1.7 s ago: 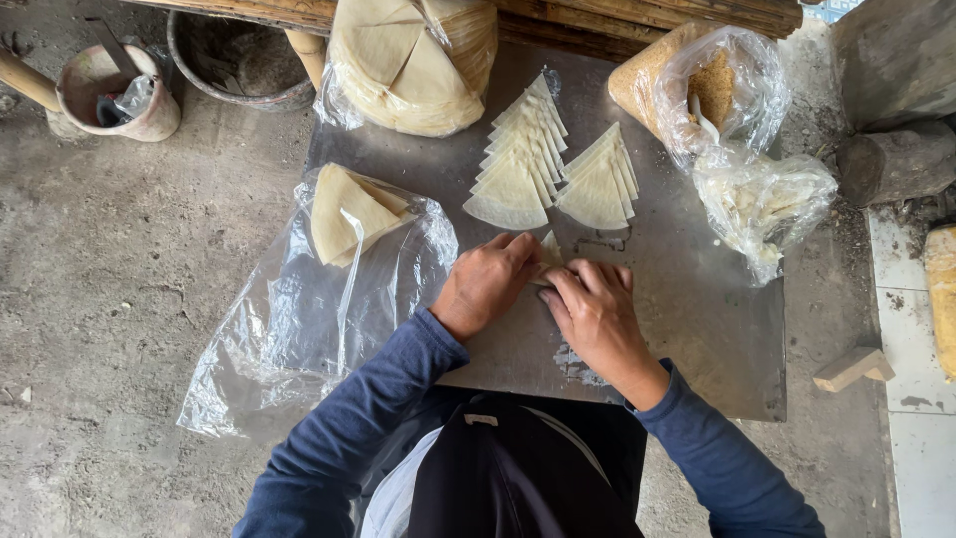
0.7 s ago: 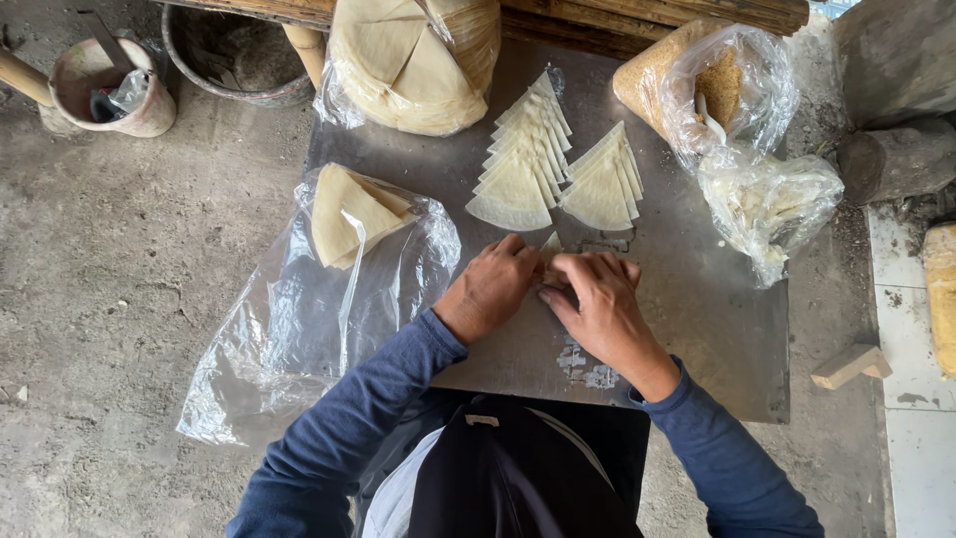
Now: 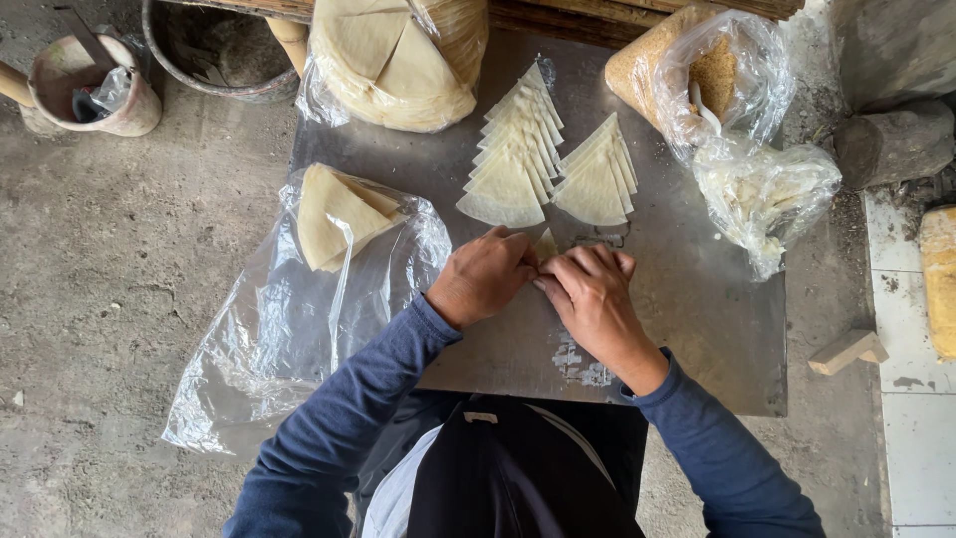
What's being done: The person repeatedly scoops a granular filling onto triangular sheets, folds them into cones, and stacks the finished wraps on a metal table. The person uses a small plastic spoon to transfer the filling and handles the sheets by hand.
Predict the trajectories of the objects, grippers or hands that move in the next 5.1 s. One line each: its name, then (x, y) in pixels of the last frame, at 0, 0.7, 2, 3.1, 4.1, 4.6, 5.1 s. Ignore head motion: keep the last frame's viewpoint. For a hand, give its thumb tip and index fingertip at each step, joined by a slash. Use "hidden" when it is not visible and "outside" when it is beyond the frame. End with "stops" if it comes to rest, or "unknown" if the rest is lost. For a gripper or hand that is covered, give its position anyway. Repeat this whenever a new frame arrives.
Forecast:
triangular pastry wrapper: (544, 254) (546, 250) (548, 247) (542, 272) (549, 260) (571, 442) hidden
left hand: (534, 267)/(532, 263) (538, 267)/(532, 251) (535, 253)/(530, 235) (518, 260)/(528, 235) (472, 219)/(462, 187) (475, 217)/(461, 202) (469, 203)/(458, 198)
right hand: (539, 284)/(547, 277) (543, 271)/(547, 262) (557, 261)/(560, 241) (527, 306)/(550, 252) (546, 273)/(552, 257) (583, 444)/(568, 439) (551, 363)/(552, 355)

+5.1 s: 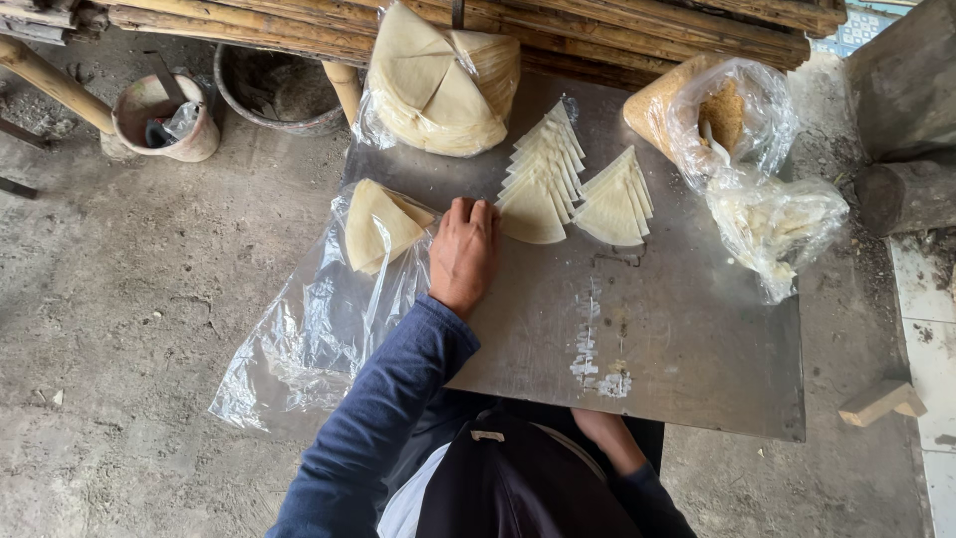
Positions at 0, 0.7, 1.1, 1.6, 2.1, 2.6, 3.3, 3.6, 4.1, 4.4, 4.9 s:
triangular pastry wrapper: (532, 214) (530, 205) (579, 196) (596, 229) (560, 291) stops
small white plastic spoon: (715, 146) (715, 146) (715, 146) (715, 146) (715, 146) (719, 148) (722, 148) (729, 147) (745, 164) (626, 278) (582, 295)
left hand: (498, 218)/(489, 213) (508, 210)/(501, 196) (508, 203)/(509, 202) (518, 218)/(518, 215) (541, 300)/(535, 262) (538, 286)/(538, 266) (538, 293)/(536, 268) (538, 294)/(536, 271) (538, 290)/(534, 269) (533, 291)/(529, 268) (530, 287)/(529, 268)
right hand: (570, 385)/(570, 378) (513, 259)/(532, 214) (595, 192)/(593, 186) (603, 251)/(602, 240) (574, 304)/(584, 273) (724, 161)/(734, 155) (744, 160)/(741, 161) (768, 160)/(759, 155) (790, 189)/(779, 181) (669, 292)/(661, 282) (623, 324)/(618, 311)

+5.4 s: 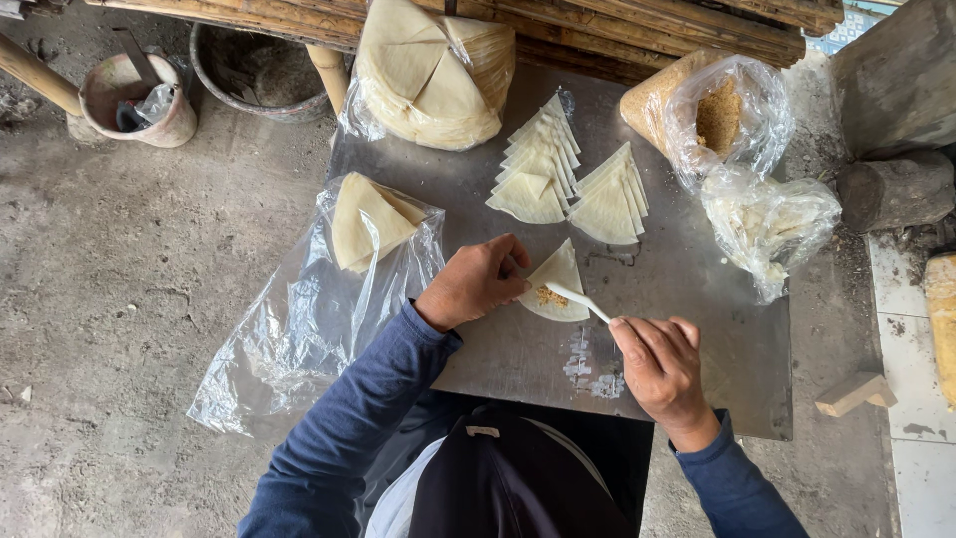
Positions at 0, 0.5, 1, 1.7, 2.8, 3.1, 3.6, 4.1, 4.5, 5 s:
triangular pastry wrapper: (556, 288) (557, 290) (563, 292) (559, 284) (562, 270) (563, 270) (560, 270) (563, 268) stops
small white plastic spoon: (577, 299) (758, 156) hidden hidden hidden hidden hidden hidden hidden hidden
left hand: (523, 287)/(522, 267) (528, 271)/(527, 262) (538, 287)/(542, 271) (545, 294)/(545, 277) (550, 302)/(554, 286) (548, 300)/(555, 284) (552, 278)/(547, 260) (550, 297)/(554, 279) (548, 281)/(547, 272) (549, 274)/(548, 260)
right hand: (621, 328)/(613, 320) (800, 210)/(789, 203) (590, 335)/(588, 311) (569, 310)/(562, 295) (555, 325)/(560, 299) (570, 297)/(570, 286) (567, 282)/(574, 272) (570, 292)/(566, 282) (554, 294)/(563, 288) (557, 288)/(563, 285)

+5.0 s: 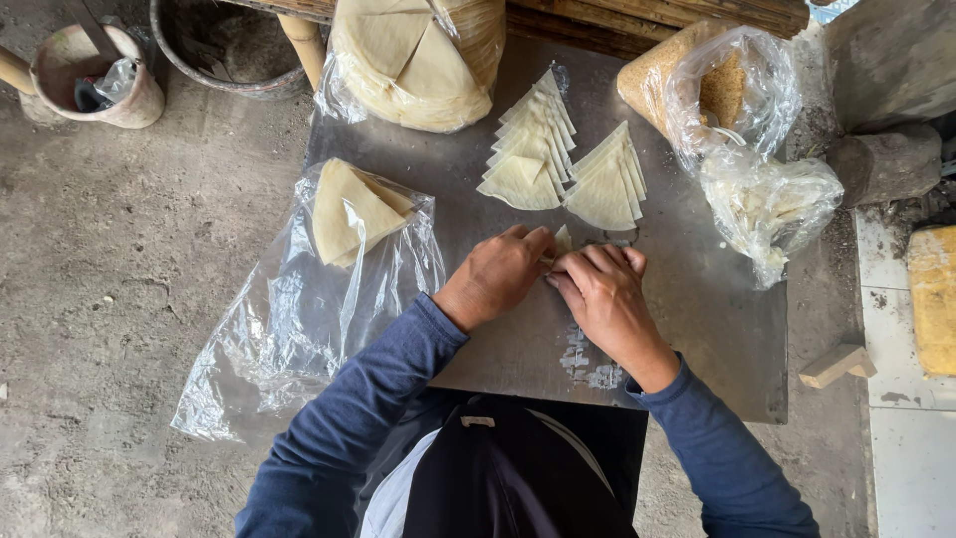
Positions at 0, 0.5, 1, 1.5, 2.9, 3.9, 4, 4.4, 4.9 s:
triangular pastry wrapper: (557, 251) (558, 251) (560, 248) (561, 245) (553, 250) (562, 247) (568, 254) (582, 435) hidden
left hand: (544, 265)/(543, 250) (543, 262)/(542, 254) (549, 253)/(542, 244) (547, 245)/(544, 238) (527, 246)/(533, 221) (522, 238)/(527, 221) (524, 238)/(526, 220) (507, 215)/(506, 199) (497, 176)/(529, 137)
right hand: (552, 279)/(559, 276) (553, 276)/(557, 269) (557, 270)/(562, 263) (563, 264)/(563, 255) (537, 279)/(567, 219) (560, 258)/(566, 237) (569, 266)/(576, 250) (589, 449)/(581, 431) (546, 379)/(544, 368)

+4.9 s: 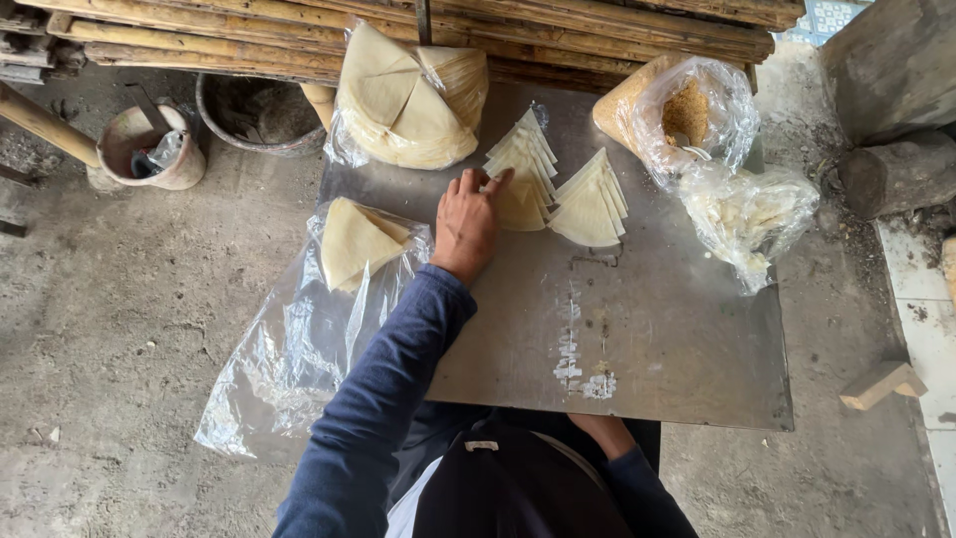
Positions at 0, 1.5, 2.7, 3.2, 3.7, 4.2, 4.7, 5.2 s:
triangular pastry wrapper: (518, 200) (515, 245) (541, 282) (538, 292) stops
small white plastic spoon: hidden hidden hidden (680, 151) (679, 134) (697, 135) (613, 249) (555, 294)
left hand: (484, 206)/(510, 170) (517, 202)/(516, 222) (512, 293)/(492, 287) (512, 301)/(499, 296) (510, 297)/(504, 289) (508, 297)/(502, 290) (504, 295)/(495, 290) (501, 295)/(494, 290)
right hand: (548, 400)/(548, 390) (527, 258)/(522, 235) (532, 326)/(532, 291) (686, 158)/(693, 149) (695, 142)/(698, 135) (736, 147)/(727, 139) (654, 257)/(644, 249) (593, 312)/(586, 296)

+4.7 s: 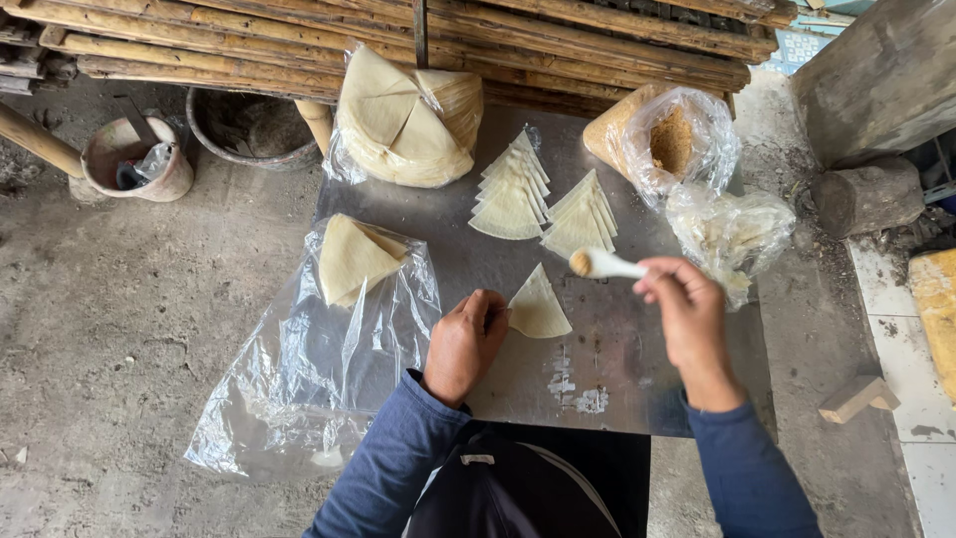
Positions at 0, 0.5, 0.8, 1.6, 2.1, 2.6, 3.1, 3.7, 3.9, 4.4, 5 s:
small white plastic spoon: (611, 266) (555, 310) (553, 318) (598, 287) (682, 158) hidden hidden hidden hidden hidden hidden
left hand: (505, 311)/(497, 305) (503, 311)/(496, 305) (501, 311)/(496, 307) (502, 315)/(498, 305) (506, 312)/(501, 302) (515, 317)/(510, 304) (519, 318)/(512, 305) (531, 321)/(529, 301) (534, 320)/(528, 303) (532, 335)/(535, 313) (534, 338)/(533, 312)
right hand: (651, 273)/(641, 265) (593, 327)/(586, 312) (590, 339)/(580, 326) (636, 317)/(638, 303) (700, 179)/(703, 158) (579, 331)/(572, 315) (576, 333)/(576, 318) (565, 323)/(557, 314) (554, 326)/(554, 313) (551, 346)/(547, 324) (550, 331)/(547, 317)

